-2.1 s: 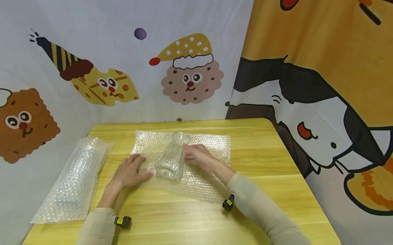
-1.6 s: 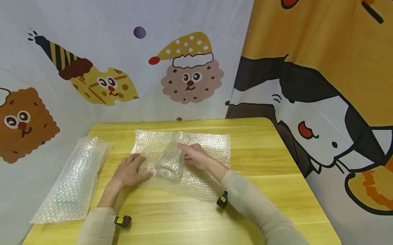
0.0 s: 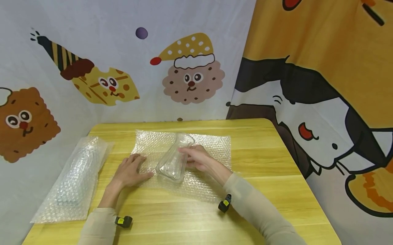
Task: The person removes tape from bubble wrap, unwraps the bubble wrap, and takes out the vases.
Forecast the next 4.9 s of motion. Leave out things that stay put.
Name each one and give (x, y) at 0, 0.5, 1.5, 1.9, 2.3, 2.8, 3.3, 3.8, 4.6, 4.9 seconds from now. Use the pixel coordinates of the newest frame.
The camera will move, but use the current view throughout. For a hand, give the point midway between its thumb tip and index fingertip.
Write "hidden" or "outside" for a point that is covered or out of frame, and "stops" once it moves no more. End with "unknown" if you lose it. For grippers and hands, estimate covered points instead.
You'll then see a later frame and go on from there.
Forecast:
clear glass vase: (175, 159) (180, 156) (214, 125) (222, 118) (220, 117) (216, 117) (214, 117) stops
right hand: (178, 152) (185, 149) (221, 121) (226, 114) (223, 112) (220, 112) (217, 113) (215, 113) (216, 130) (205, 151)

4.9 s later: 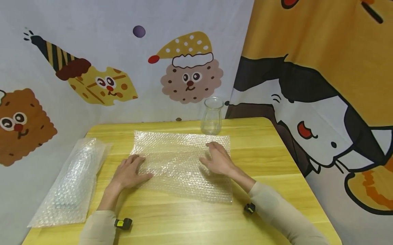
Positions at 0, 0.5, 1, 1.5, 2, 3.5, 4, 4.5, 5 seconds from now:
flat bubble wrap sheet: (183, 165) (183, 165) (186, 166) (194, 167) (209, 167) (241, 169) stops
left hand: (149, 166) (149, 166) (152, 168) (160, 173) (174, 180) (205, 191) (206, 189) (193, 169) (160, 157)
right hand: (205, 151) (198, 173) (201, 173) (214, 174) (231, 172) (259, 169) (254, 167) (232, 157) (200, 156)

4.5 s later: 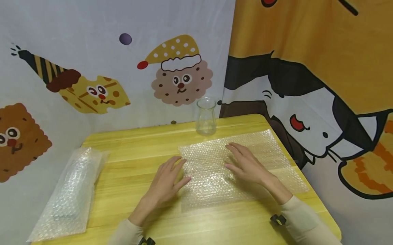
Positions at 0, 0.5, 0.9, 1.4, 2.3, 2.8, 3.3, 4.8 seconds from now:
vase rolled in bubble wrap: (70, 193) (70, 193) (70, 193) (70, 193) (70, 193) (72, 192) (101, 186) (171, 162)
left hand: (189, 170) (156, 160) (131, 158) (94, 157) (63, 183) (66, 182) (97, 175) (164, 154)
right hand: (227, 156) (195, 157) (174, 161) (152, 165) (115, 181) (116, 178) (123, 172) (180, 147)

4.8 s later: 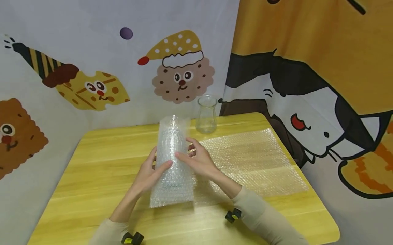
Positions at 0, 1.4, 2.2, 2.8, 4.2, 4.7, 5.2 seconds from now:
vase rolled in bubble wrap: (173, 161) (198, 168) stops
left hand: (166, 153) (192, 158) (189, 160) (197, 159) stops
right hand: (182, 146) (203, 151) (202, 153) (202, 153) (206, 156) stops

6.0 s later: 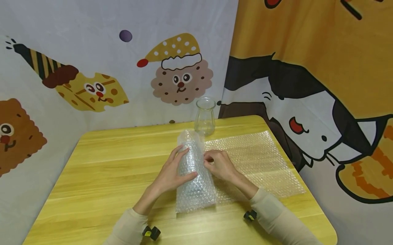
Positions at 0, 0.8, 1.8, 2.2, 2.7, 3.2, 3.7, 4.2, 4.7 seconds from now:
vase rolled in bubble wrap: (194, 173) (193, 174) (192, 174) (191, 174) (189, 174) (184, 174) (183, 174) (184, 174) (181, 174)
right hand: (205, 162) (207, 163) (209, 165) (206, 174) stops

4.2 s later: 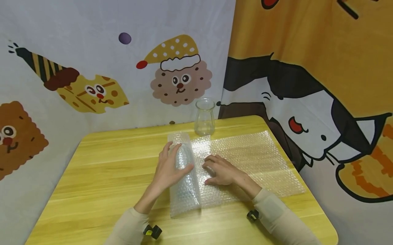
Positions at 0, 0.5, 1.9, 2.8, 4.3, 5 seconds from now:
vase rolled in bubble wrap: (184, 174) (180, 175) (170, 176) (168, 176) (158, 177) (155, 177)
left hand: (187, 155) (181, 158) (164, 161) (175, 160) (158, 161) (146, 163)

